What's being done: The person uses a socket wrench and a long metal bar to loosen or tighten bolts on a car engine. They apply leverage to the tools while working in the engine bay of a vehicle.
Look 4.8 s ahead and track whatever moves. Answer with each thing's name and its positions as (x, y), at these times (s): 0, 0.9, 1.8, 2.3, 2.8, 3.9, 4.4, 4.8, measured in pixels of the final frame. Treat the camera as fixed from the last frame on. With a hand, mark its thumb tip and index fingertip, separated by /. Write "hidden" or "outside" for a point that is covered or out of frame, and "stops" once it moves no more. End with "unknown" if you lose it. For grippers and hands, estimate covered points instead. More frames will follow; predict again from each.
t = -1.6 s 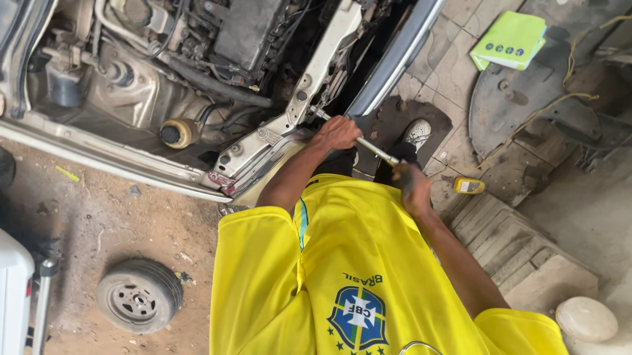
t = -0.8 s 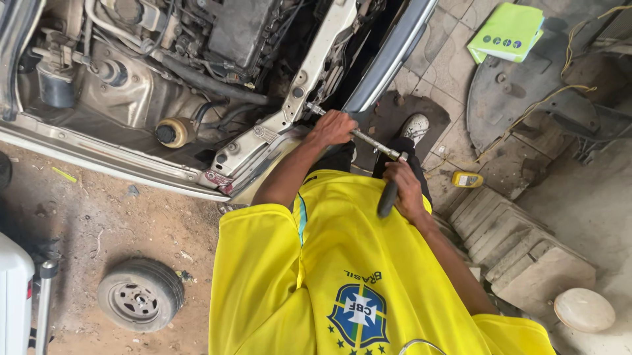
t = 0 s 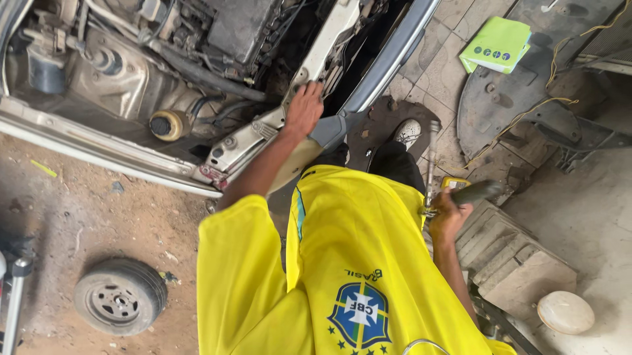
ratchet socket wrench with long extension bar: (440, 205) (446, 213) (443, 213) (440, 214) (439, 210) (437, 214) stops
right hand: (446, 189)/(446, 197) (463, 193)/(459, 206) (459, 193)/(459, 206) (455, 192)/(453, 204) (453, 188)/(451, 198) (452, 192)/(450, 203) (453, 195)/(451, 207) (456, 193)/(456, 207)

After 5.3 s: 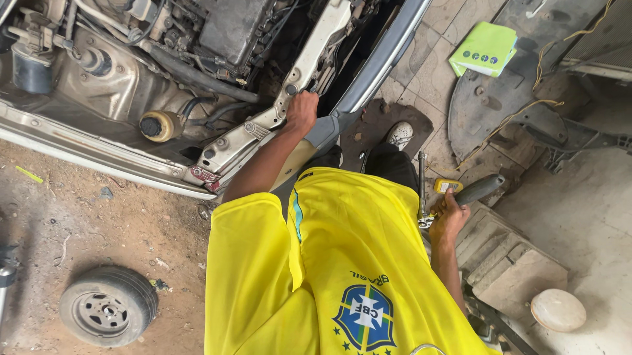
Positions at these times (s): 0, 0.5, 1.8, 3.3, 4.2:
left hand: (308, 105)/(310, 107) (313, 111)/(312, 110) (295, 108)/(278, 90) (315, 74)/(300, 49) (334, 41)/(313, 20)

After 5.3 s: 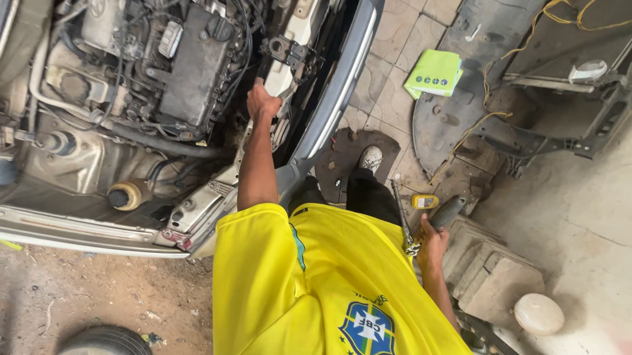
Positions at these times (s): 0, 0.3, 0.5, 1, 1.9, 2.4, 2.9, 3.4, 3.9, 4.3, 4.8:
ratchet socket wrench with long extension bar: (419, 239) (413, 238) (414, 238) (408, 231) (396, 235) (388, 234) (379, 224) (377, 224) (377, 225) (379, 226) (380, 229)
left hand: (276, 99)/(263, 83) (273, 93)/(258, 73) (270, 97)/(260, 80) (253, 94)/(247, 105) (248, 124)/(252, 120) (253, 125)/(255, 122) (255, 121)/(259, 122) (251, 115)/(262, 124) (254, 118)/(261, 123) (252, 120)/(258, 118) (256, 105)/(261, 112)
right hand: (424, 216)/(426, 226) (421, 217)/(424, 228) (421, 215)/(424, 228) (418, 206)/(421, 217) (403, 211)/(406, 224) (389, 213)/(393, 224) (381, 200)/(386, 215) (378, 200)/(383, 214) (379, 202)/(383, 216) (380, 203)/(384, 217) (382, 207)/(385, 221)

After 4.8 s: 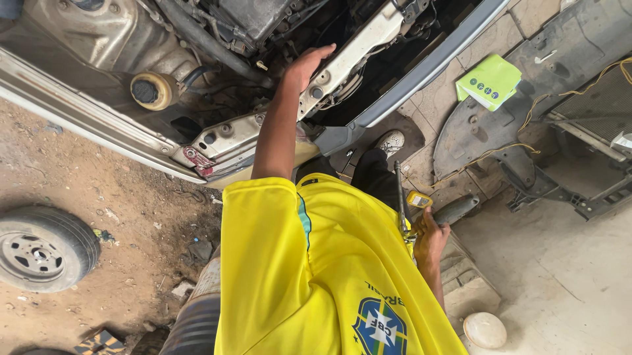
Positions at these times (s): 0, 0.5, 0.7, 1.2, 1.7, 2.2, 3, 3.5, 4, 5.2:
ratchet socket wrench with long extension bar: (418, 229) (414, 234) (416, 235) (419, 239) (418, 236) (417, 233) (426, 243) (433, 239) (431, 233) (426, 235)
left hand: (332, 46)/(328, 55) (337, 42)/(333, 52) (329, 47)/(335, 52) (336, 39)/(329, 47) (335, 66)/(321, 56) (325, 95)/(308, 92) (321, 91)/(304, 94) (318, 80)/(305, 91) (310, 90)/(301, 89) (314, 96)/(304, 84)
right hand: (428, 208)/(427, 223) (428, 214)/(427, 228) (430, 215)/(429, 230) (432, 218)/(432, 233) (431, 215)/(430, 228) (429, 210)/(427, 223) (446, 224)/(442, 237) (452, 220)/(448, 232) (450, 214)/(447, 228) (447, 215)/(443, 231)

